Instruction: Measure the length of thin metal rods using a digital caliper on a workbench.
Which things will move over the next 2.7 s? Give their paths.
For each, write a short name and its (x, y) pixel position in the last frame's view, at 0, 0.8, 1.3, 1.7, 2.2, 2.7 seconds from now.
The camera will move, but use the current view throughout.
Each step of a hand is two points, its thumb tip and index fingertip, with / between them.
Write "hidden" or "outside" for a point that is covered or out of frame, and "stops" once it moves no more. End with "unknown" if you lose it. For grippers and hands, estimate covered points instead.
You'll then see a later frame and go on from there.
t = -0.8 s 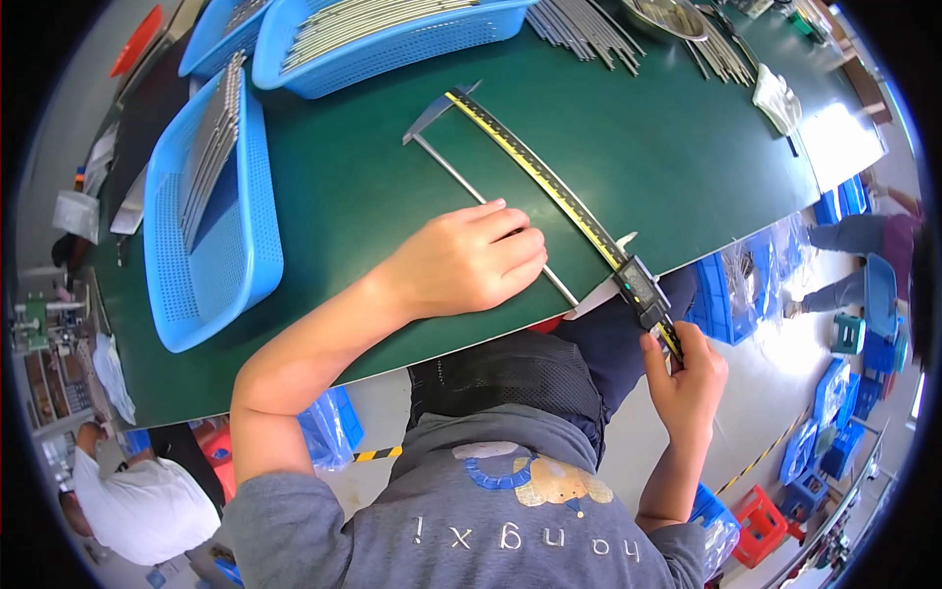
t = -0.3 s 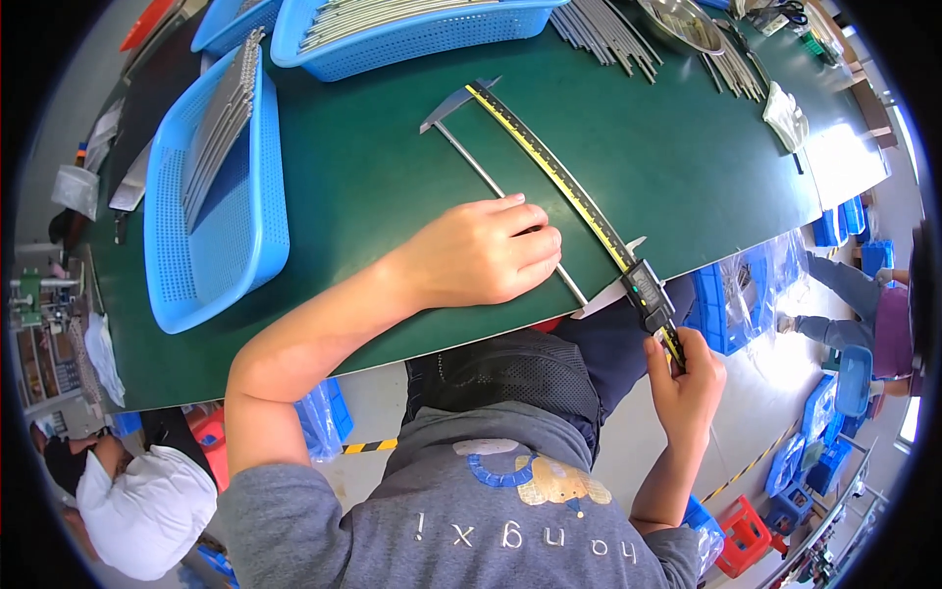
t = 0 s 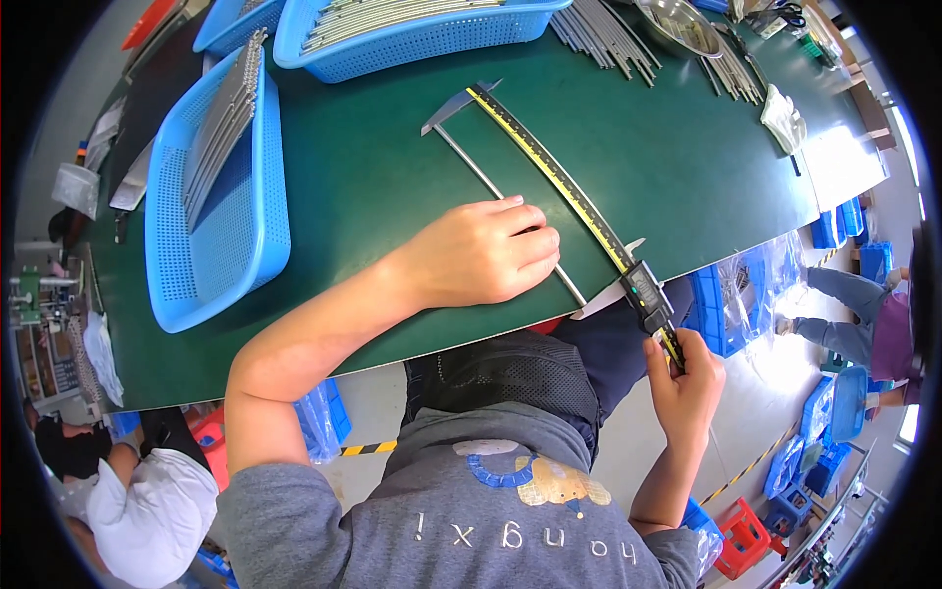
digital caliper: (596, 222) (586, 222) (581, 226) (583, 222) (574, 196) (583, 201)
thin metal rod: (517, 212) (506, 213) (502, 205) (465, 204) (479, 188) (520, 211)
left hand: (527, 262)/(543, 253) (514, 255)/(536, 245) (505, 238)/(542, 219) (449, 232)/(486, 209) (478, 221)/(518, 199) (527, 238)/(549, 228)
right hand: (646, 344)/(670, 344) (642, 346)/(667, 342) (634, 337)/(660, 343) (598, 300)/(635, 304) (622, 290)/(660, 251) (626, 304)/(662, 258)

